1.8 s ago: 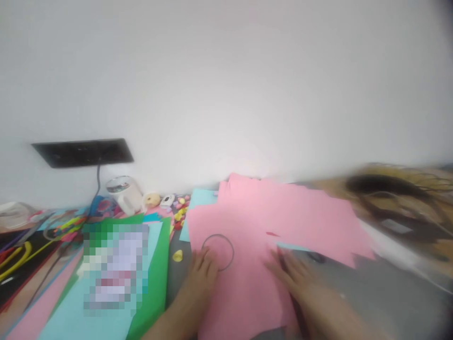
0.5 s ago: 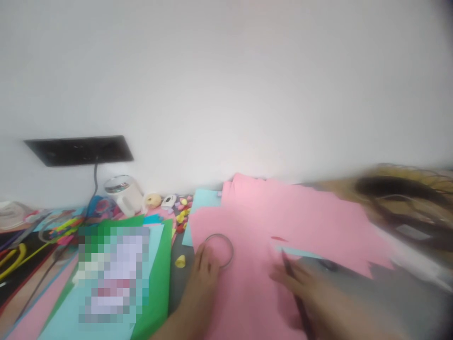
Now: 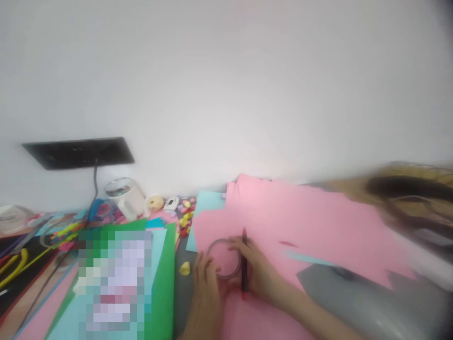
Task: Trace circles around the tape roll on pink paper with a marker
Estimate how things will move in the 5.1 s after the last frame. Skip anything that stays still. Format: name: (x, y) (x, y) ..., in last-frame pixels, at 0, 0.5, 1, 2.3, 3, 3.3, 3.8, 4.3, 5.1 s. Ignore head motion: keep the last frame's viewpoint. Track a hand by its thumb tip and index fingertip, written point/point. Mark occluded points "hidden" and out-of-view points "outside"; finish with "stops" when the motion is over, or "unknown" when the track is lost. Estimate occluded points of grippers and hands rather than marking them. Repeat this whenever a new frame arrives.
red and black marker: (244, 264) (243, 265) (244, 265) (235, 220) (225, 221) (218, 221) (229, 216) (255, 227) (265, 248)
left hand: (212, 278)/(217, 263) (222, 285)/(233, 275) (219, 276)/(228, 261) (220, 270)/(234, 252) (221, 270)/(233, 254) (221, 269)/(234, 253) (220, 265)/(233, 252) (223, 263)/(232, 258) (227, 268)/(234, 254)
right hand: (229, 279)/(227, 251) (238, 272)/(225, 249) (239, 271)/(225, 248) (226, 215)/(228, 229) (218, 217)/(221, 229) (213, 222)/(218, 230) (223, 218)/(228, 228) (245, 224)/(248, 235) (256, 250)/(254, 254)

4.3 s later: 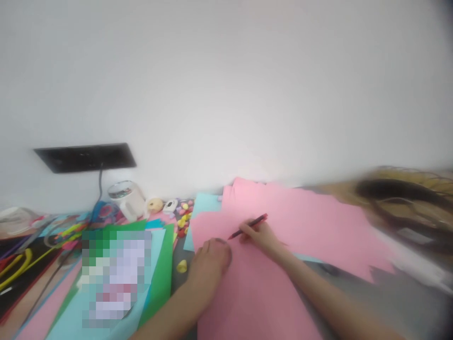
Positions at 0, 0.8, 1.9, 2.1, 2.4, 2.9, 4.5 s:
red and black marker: (248, 227) (257, 246) (261, 278) (257, 290) (246, 309) (242, 308) (196, 223)
left hand: (218, 260)/(227, 256) (221, 265)/(229, 252) (220, 263)/(230, 256) (221, 264)/(229, 255) (217, 262)/(227, 252) (216, 261)/(224, 253) (227, 268)/(231, 250)
right hand: (239, 224)/(241, 234) (249, 248)/(247, 252) (249, 272)/(241, 271) (247, 282)/(240, 282) (243, 313)/(228, 293) (234, 306)/(223, 296) (194, 226)/(196, 224)

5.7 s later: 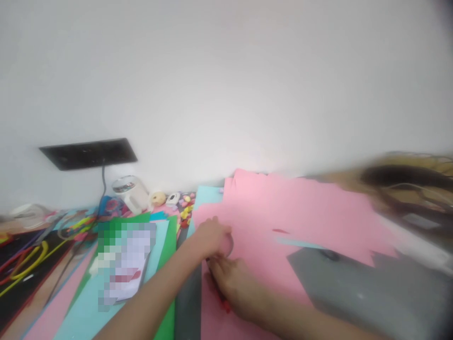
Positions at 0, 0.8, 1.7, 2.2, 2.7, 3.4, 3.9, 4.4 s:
thin grey ring (tape roll): (219, 245) (218, 244) (255, 241) (256, 240) stops
red and black marker: (218, 285) hidden (296, 279) (295, 278) (294, 276) (291, 216) (262, 205) (260, 205)
left hand: (221, 255)/(231, 234) (217, 250)/(223, 240) (245, 258)/(256, 256) (263, 251)/(269, 246) (262, 253)/(270, 245) (263, 245)/(270, 241) unknown

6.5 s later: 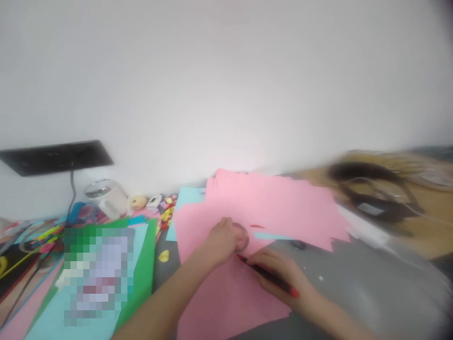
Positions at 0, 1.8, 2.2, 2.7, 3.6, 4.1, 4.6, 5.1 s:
thin grey ring (tape roll): (236, 238) hidden (236, 238) (236, 239) (236, 240) (236, 239) (232, 253) (203, 274)
red and black marker: (269, 277) (267, 285) (270, 198) (203, 227) (213, 208) (253, 198) (269, 292) (261, 293)
right hand: (260, 274)/(247, 268) (259, 290)/(243, 270) (256, 203)/(257, 208) (204, 239)/(208, 230) (213, 219)/(217, 213) (246, 201)/(251, 208) (263, 324)/(258, 305) (255, 321)/(246, 299)

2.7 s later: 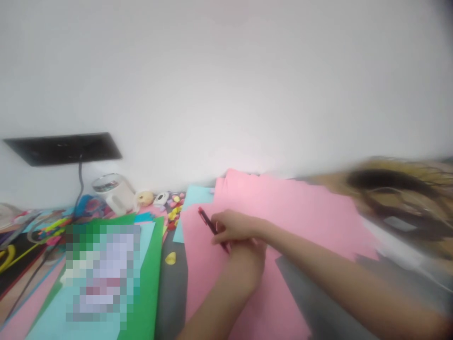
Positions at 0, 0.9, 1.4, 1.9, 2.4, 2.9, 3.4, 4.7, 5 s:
thin grey ring (tape roll): (249, 246) (248, 246) (248, 246) (244, 260) (212, 280) (222, 276) (218, 282) stops
red and black marker: (214, 230) (223, 209) (268, 202) (286, 308) (275, 307) (275, 298) (252, 293) (244, 288) (247, 247)
pink paper sheet: (237, 274) (237, 274) (237, 274) (237, 274) (232, 274) (233, 261) stops
right hand: (214, 244)/(219, 234) (223, 221)/(227, 215) (260, 204)/(265, 212) outside/(273, 322) (268, 338)/(258, 312) (266, 314)/(256, 292) (242, 308)/(234, 287) (232, 287)/(229, 275) (236, 241)/(227, 244)

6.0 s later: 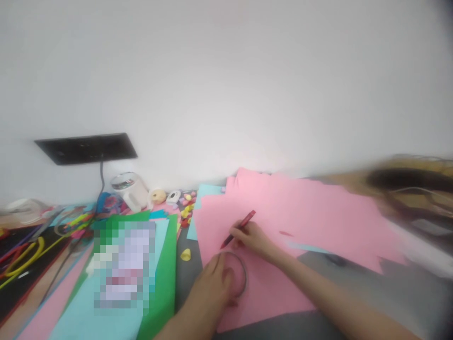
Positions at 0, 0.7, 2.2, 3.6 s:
red and black marker: (238, 230) (242, 229) (286, 337) (296, 329)
left hand: (229, 299)/(231, 274) (231, 301)/(231, 270) (227, 291)/(238, 267) (225, 284)/(240, 266)
right hand: (231, 231)/(233, 242) (237, 233)/(240, 242) (264, 322)/(255, 317) (277, 326)/(259, 316)

